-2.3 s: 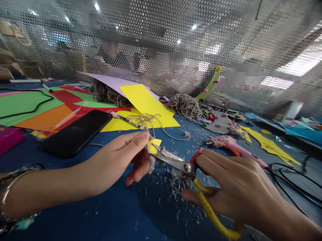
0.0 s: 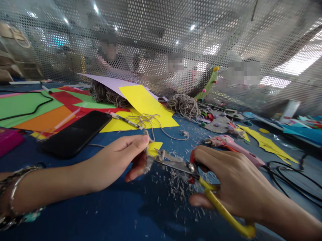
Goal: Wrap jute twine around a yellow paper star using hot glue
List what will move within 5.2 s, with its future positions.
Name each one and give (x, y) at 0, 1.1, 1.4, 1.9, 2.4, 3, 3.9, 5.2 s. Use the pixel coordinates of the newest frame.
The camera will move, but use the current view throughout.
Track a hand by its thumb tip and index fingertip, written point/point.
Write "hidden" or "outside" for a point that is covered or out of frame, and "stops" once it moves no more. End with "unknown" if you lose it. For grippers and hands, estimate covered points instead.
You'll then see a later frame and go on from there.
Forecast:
red and yellow handled scissors: (193, 170) (206, 157) (205, 167) (236, 122) (163, 120) (139, 117) stops
yellow paper star partly wrapped in twine: (153, 151) (151, 150) (156, 176) (152, 177) (146, 186) (157, 179) (159, 192) (159, 190)
left hand: (151, 138)/(142, 167) (150, 137)/(149, 155) (156, 158)/(151, 175) (157, 162)/(143, 175) (154, 173)/(143, 185) (157, 169)/(155, 175) (156, 189)/(153, 189) (148, 186)/(147, 189)
right hand: (185, 203)/(203, 174) (224, 169)/(196, 160) (239, 156)/(215, 198) (255, 118)/(224, 153) (161, 125)/(166, 122) (142, 119)/(141, 114) (179, 164)/(184, 172) unknown

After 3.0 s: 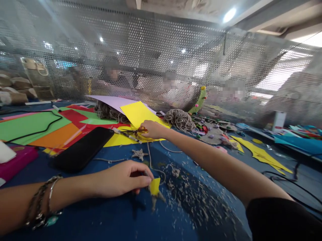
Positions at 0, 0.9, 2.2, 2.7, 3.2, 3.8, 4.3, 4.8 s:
yellow paper star partly wrapped in twine: (154, 188) (156, 202) (157, 200) (160, 194) (160, 195) (162, 196) (160, 191) (161, 193)
left hand: (154, 179)/(153, 185) (154, 199)/(151, 199) (147, 197)/(146, 199) (148, 194)/(144, 198) (150, 195)/(146, 201) (152, 200)/(146, 205) stops
right hand: (141, 133)/(140, 129) (173, 174)/(178, 182) unknown

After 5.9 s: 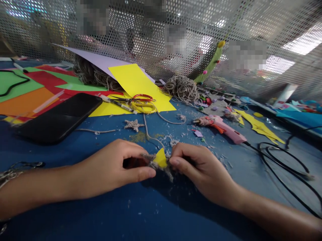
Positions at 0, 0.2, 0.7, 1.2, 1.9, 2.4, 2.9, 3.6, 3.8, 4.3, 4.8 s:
yellow paper star partly wrapped in twine: (160, 160) (161, 158) (159, 152) (157, 144) (140, 159) (138, 144) (141, 142) (142, 143) (141, 145) (145, 142) (147, 153)
left hand: (157, 171)/(149, 173) (154, 166)/(146, 176) (155, 159)/(148, 169) (151, 151)/(146, 163) (141, 160)/(133, 174) (144, 156)/(149, 162) (152, 151)/(157, 171) (153, 154)/(153, 179) (151, 155)/(149, 183) (147, 149)/(141, 168) (144, 147)/(143, 171)
right hand: (166, 155)/(177, 169) (169, 154)/(178, 171) (164, 168)/(166, 177) (169, 167)/(169, 179) (161, 146)/(150, 133) (145, 131)/(146, 135) (149, 133)/(150, 139) (150, 133)/(151, 138) (148, 134)/(150, 139) (150, 130)/(156, 139) (149, 139)/(152, 147)

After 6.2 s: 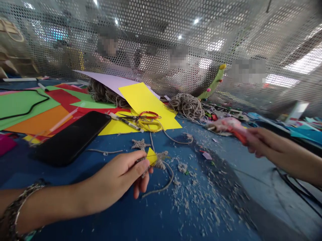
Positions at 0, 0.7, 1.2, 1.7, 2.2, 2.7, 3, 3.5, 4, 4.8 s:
yellow paper star partly wrapped in twine: (151, 158) (160, 173) (159, 172) (158, 172) (159, 173) (159, 173) (159, 173) (159, 172) (158, 170) (159, 173)
pink hot glue gun: (233, 128) (192, 137) (189, 142) (188, 142) (189, 141) (192, 140) (192, 140) (193, 140) (194, 140) (195, 139)
left hand: (152, 161)/(149, 177) (158, 178)/(148, 194) (158, 178)/(149, 195) (159, 179)/(149, 195) (159, 180)/(148, 196) (159, 180)/(148, 198) (159, 180)/(148, 196) (159, 180)/(148, 196) (158, 177)/(150, 192) (159, 179)/(148, 195)
right hand: (239, 137)/(242, 140) (198, 153)/(206, 141) (199, 154)/(203, 138) (201, 154)/(204, 139) (203, 153)/(205, 136) (205, 152)/(206, 135) stops

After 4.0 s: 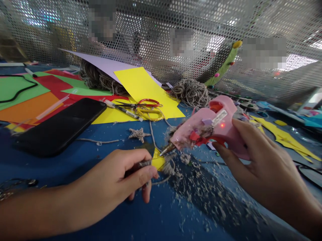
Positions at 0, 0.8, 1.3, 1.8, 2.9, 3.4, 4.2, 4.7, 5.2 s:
yellow paper star partly wrapped in twine: (158, 161) (159, 164) (157, 161) (157, 160) (149, 177) (146, 173) (146, 184) stops
pink hot glue gun: (206, 125) (208, 124) (208, 124) (208, 122) hidden (225, 129) stops
long strand of jute twine: (154, 144) (154, 144) (154, 144) (154, 144) (154, 144) (156, 150) (171, 141) (164, 164) (163, 175)
left hand: (158, 169)/(148, 186) (159, 172)/(146, 190) (158, 170)/(147, 186) (158, 168)/(147, 185) (149, 175)/(127, 193) (141, 165)/(132, 174) (143, 173)/(138, 177) (135, 174)/(145, 169) (134, 180)/(153, 173)

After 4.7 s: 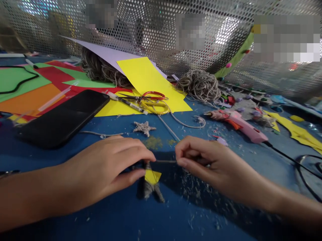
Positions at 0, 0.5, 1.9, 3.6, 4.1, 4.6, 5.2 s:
long strand of jute twine: (174, 159) (172, 171) (161, 173) (162, 173) (162, 172) (177, 163) (184, 147)
left hand: (142, 169)/(153, 165) (140, 175)/(161, 168) (137, 171)/(151, 175) unknown
right hand: (176, 159)/(179, 164) (171, 177)/(169, 175) (168, 172)/(167, 178) (172, 175)/(166, 176) (174, 177)/(172, 181) (178, 185)/(173, 188) (178, 187)/(171, 187)

